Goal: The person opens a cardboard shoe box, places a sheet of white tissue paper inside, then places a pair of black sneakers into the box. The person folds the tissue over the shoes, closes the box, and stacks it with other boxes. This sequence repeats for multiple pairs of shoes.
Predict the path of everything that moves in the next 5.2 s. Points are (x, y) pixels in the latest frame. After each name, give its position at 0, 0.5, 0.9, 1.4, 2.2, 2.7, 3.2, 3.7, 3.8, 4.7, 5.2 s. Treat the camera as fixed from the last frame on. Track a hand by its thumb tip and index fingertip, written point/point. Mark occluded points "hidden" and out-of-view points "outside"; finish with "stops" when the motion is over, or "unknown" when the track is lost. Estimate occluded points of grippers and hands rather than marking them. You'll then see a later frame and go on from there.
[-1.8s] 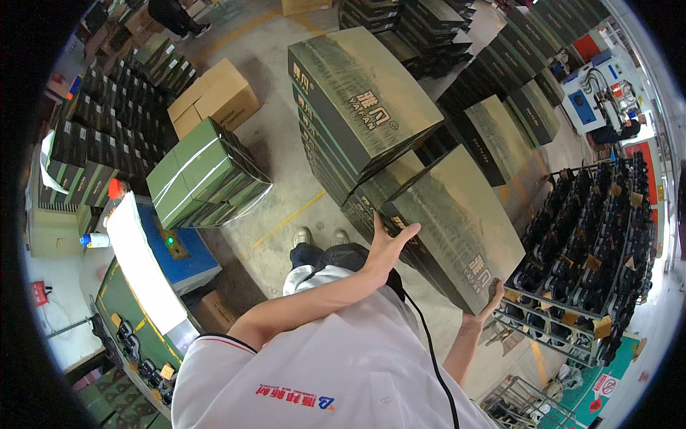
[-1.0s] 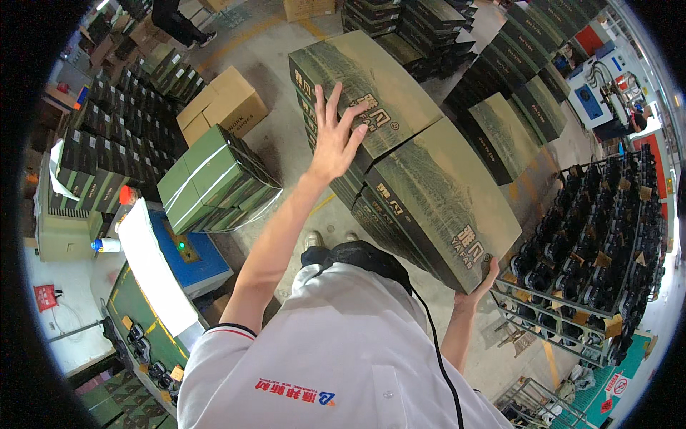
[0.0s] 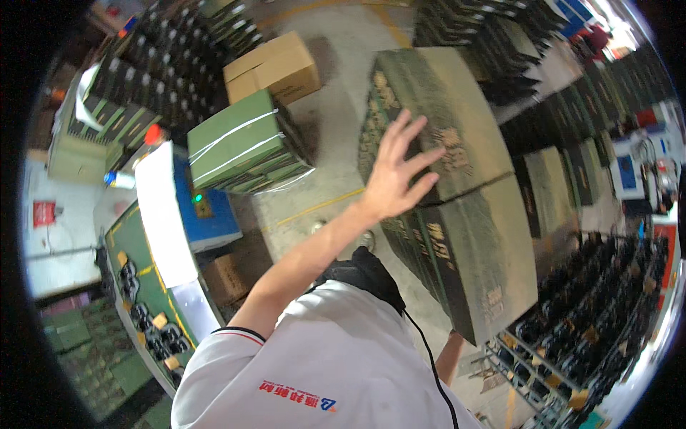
large brown cardboard carton: (272, 71) (272, 71) (272, 71) (272, 71) (272, 71) (272, 71) (270, 66) (266, 51) (265, 48) (256, 32) (245, 29)
row of five green-black shoe boxes: hidden hidden hidden hidden hidden hidden hidden (257, 33) (257, 33) (257, 33) (276, 66)
left hand: (431, 177)/(438, 153) (246, 237)/(247, 233) (252, 262)/(257, 263) (276, 233)/(281, 236) (232, 88)/(231, 89) (259, 61)/(257, 60) (267, 72)/(266, 58) (257, 59)/(261, 56) (256, 55)/(260, 53) (242, 47)/(242, 44) (256, 115)/(254, 123)
right hand: (490, 314)/(482, 302) (396, 267)/(391, 272) (350, 173)/(353, 175) (311, 72)/(316, 78) (310, 52)/(314, 52) (289, 66)/(285, 60) (284, 65)/(284, 63) (289, 57)/(286, 58) (293, 56)/(289, 56) (302, 57)/(302, 58) (308, 54)/(319, 48)

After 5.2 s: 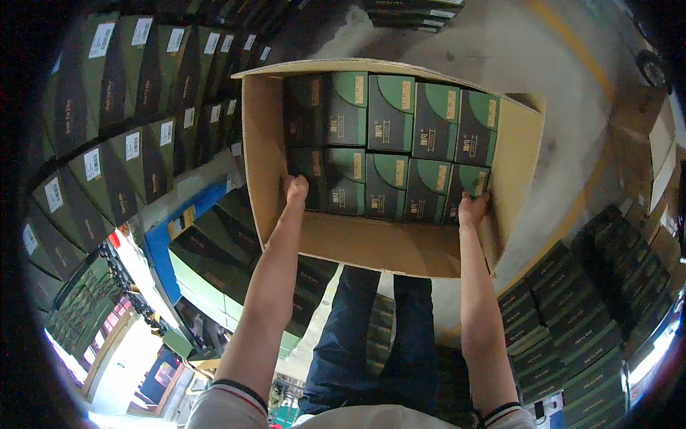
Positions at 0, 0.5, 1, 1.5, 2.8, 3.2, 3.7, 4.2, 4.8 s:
row of five green-black shoe boxes: (386, 187) (385, 188) (388, 196) (374, 236) (159, 350) (165, 307) (172, 288) (177, 311) (165, 315)
row of five green-black shoe boxes: (390, 114) (390, 114) (390, 114) (390, 114) (390, 114) (390, 114) (390, 114) (390, 114) (382, 126)
left hand: (305, 178)/(296, 180) (296, 179)/(288, 171) (281, 190)/(274, 178) (235, 220)/(234, 204) unknown
right hand: (462, 189)/(487, 190) (467, 201)/(485, 188) (476, 221)/(497, 201) (499, 273)/(518, 238) (178, 303)/(181, 273) (183, 281)/(195, 258) (196, 258)/(198, 236) (206, 287)/(200, 261) (473, 150)/(489, 145)

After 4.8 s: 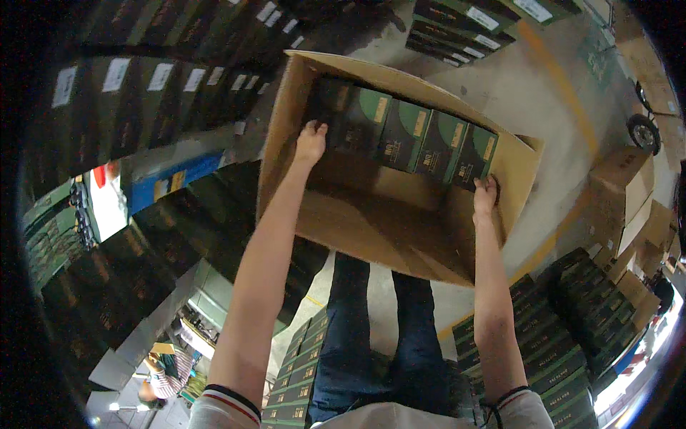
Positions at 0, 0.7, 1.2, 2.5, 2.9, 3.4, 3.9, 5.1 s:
large brown cardboard carton: (394, 172) (394, 172) (394, 172) (394, 172) (394, 172) (394, 172) (394, 172) (567, 267)
row of five green-black shoe boxes: (403, 136) (406, 145) (409, 161) outside (181, 418) (171, 397) (163, 396) hidden
left hand: (327, 120)/(317, 119) (305, 122)/(298, 115) (284, 141)/(278, 131) unknown
right hand: (477, 178)/(490, 178) (467, 188)/(486, 184) (489, 218)/(503, 201) (401, 334)/(405, 281) (237, 312)/(254, 290) (243, 299)/(257, 277) (313, 275)/(320, 248) (563, 378)/(581, 369)

